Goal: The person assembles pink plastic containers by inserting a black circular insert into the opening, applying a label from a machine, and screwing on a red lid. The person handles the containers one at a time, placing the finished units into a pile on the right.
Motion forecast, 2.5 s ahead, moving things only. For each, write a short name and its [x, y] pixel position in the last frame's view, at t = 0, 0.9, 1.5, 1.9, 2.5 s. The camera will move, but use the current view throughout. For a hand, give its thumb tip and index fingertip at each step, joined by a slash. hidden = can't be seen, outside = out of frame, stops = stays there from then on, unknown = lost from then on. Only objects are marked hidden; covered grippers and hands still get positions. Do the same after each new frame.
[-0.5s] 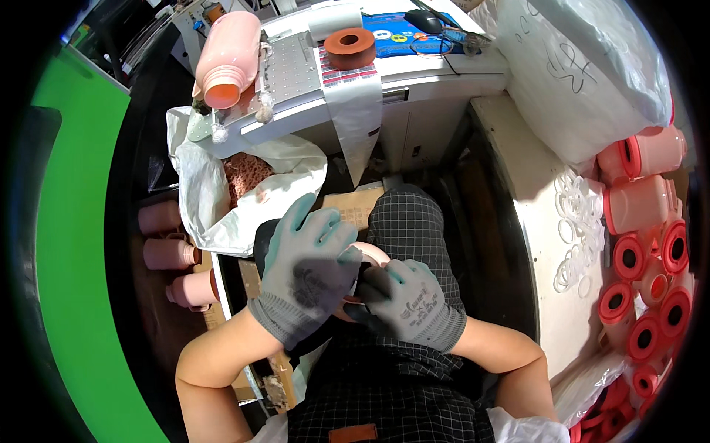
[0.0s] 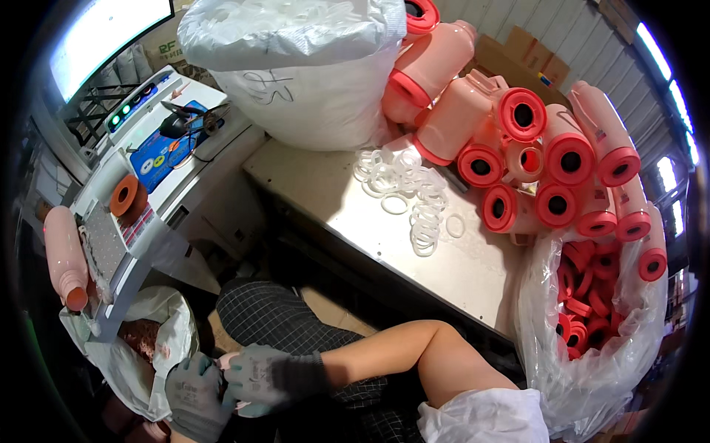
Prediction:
white label backing strip: [173, 253] [173, 253] [170, 258] [158, 254] [164, 262]
small red label: hidden hidden [199, 281] [194, 282] [187, 331]
left hand: [233, 393]/[216, 382] [172, 291]/[161, 290] [183, 298]/[160, 282] [191, 293]/[180, 289] [188, 346]/[181, 345]
right hand: [242, 407]/[238, 392] [233, 337]/[222, 319] [208, 284]/[202, 278] [204, 285]/[198, 278] [233, 289]/[225, 284]

